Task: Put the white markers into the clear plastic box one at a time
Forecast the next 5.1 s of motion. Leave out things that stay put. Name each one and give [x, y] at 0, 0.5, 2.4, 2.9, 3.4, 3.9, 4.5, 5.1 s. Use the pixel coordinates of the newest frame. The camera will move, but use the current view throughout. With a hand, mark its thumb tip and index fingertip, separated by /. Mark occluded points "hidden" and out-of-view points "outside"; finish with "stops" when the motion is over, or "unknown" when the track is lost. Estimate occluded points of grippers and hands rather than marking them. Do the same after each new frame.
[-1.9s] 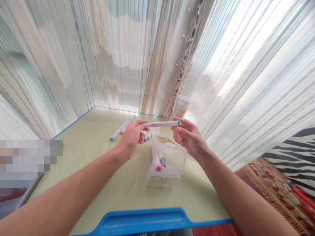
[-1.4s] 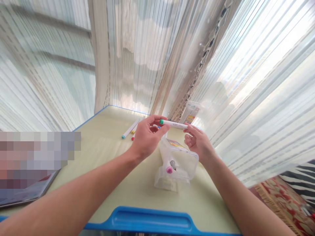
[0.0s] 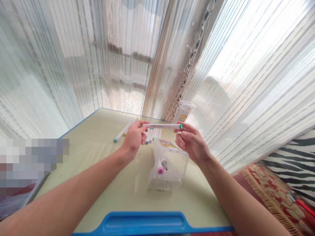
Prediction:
white marker with green ends: [163, 126] [165, 124] hidden hidden hidden [177, 168] [169, 159] [168, 159]
left hand: [147, 128]/[149, 125] [149, 126]/[149, 124] [145, 122]/[150, 128] [148, 124]/[152, 129] stops
right hand: [181, 135]/[178, 124] [182, 128]/[180, 123] unknown

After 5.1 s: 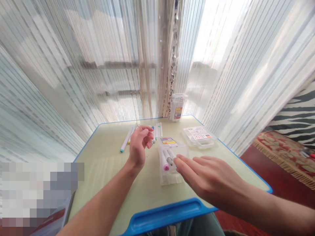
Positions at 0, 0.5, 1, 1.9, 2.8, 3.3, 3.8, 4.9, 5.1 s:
white marker with turquoise ends: [127, 140] [127, 140] [127, 140] hidden hidden hidden [122, 127] [164, 124] [163, 123]
left hand: [148, 131]/[152, 131] [148, 130]/[152, 131] [153, 132]/[154, 136] [140, 135]/[148, 133] [125, 145]/[127, 146] [126, 149]/[126, 148] [121, 140]/[123, 137] [153, 130]/[157, 125] [153, 128]/[154, 123]
right hand: [185, 170]/[177, 165] [190, 172]/[180, 164] [175, 118]/[172, 118] [173, 134]/[168, 133] [172, 134]/[169, 134] [172, 135]/[169, 135] [172, 135]/[169, 135] [178, 119]/[175, 117] [179, 119]/[176, 117]

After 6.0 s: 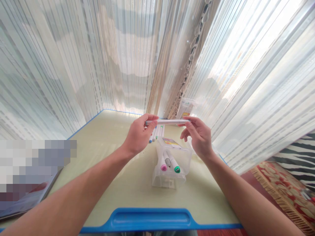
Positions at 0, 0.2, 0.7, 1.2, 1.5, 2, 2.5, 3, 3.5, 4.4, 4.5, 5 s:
left hand: [158, 122]/[158, 120] [158, 121]/[158, 121] [158, 120]/[158, 125] [158, 120]/[158, 125] [158, 121]/[158, 121] [161, 124]/[157, 124] [153, 121]/[156, 121] [153, 120]/[156, 122] [162, 125]/[159, 124] [150, 118]/[158, 117] stops
right hand: [187, 122]/[184, 119] [185, 124]/[183, 120] [185, 124]/[183, 120] [185, 123]/[182, 124] [187, 121]/[184, 125] [181, 126]/[182, 124] [183, 125]/[181, 122] [188, 122]/[182, 122] [182, 125]/[184, 124] [191, 119]/[184, 118] stops

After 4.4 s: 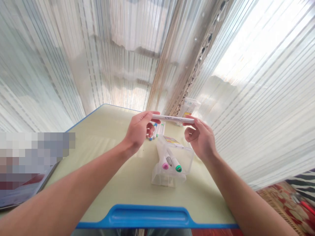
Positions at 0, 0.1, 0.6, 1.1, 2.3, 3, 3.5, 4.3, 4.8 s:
left hand: [153, 115]/[160, 115] [153, 115]/[160, 115] [154, 116]/[160, 115] [155, 120]/[160, 118] [154, 117]/[160, 118] [158, 118]/[160, 121] [162, 123]/[161, 124] [157, 118]/[162, 120] [158, 122]/[160, 121]
right hand: [194, 119]/[187, 118] [195, 119]/[187, 118] [195, 119]/[188, 117] [190, 120]/[185, 121] [191, 121]/[184, 120] [189, 123]/[186, 123] [183, 125]/[183, 124] [190, 120]/[183, 120] [186, 122]/[183, 123]

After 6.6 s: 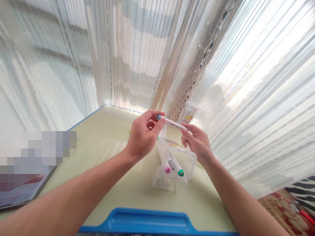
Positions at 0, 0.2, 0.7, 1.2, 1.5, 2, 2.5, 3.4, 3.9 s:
left hand: [167, 121]/[166, 117] [168, 121]/[167, 117] [172, 126]/[172, 120] [171, 125]/[171, 120] [165, 120]/[165, 117] [156, 118]/[156, 116] [154, 121]/[154, 119] [168, 124]/[164, 120] [162, 120]/[161, 117]

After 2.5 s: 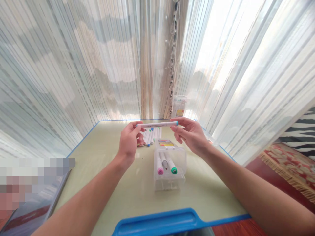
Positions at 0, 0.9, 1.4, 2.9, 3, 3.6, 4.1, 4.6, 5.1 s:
white marker with turquoise ends: [157, 125] [159, 126] [159, 124] [162, 127] [162, 127] [164, 123] [163, 124] stops
left hand: [142, 126]/[143, 124] [151, 127]/[149, 123] [146, 124]/[146, 121] [151, 130]/[148, 127] [150, 130]/[148, 127] [150, 126]/[147, 128] [148, 126]/[146, 127] [141, 125]/[142, 125] [141, 125]/[142, 126]
right hand: [172, 128]/[170, 121] [170, 128]/[170, 126] [174, 126]/[173, 123] [173, 134]/[171, 126] [173, 133]/[171, 125] [178, 121]/[177, 121] [177, 123]/[176, 123] [174, 127]/[173, 124] [174, 127]/[173, 123]

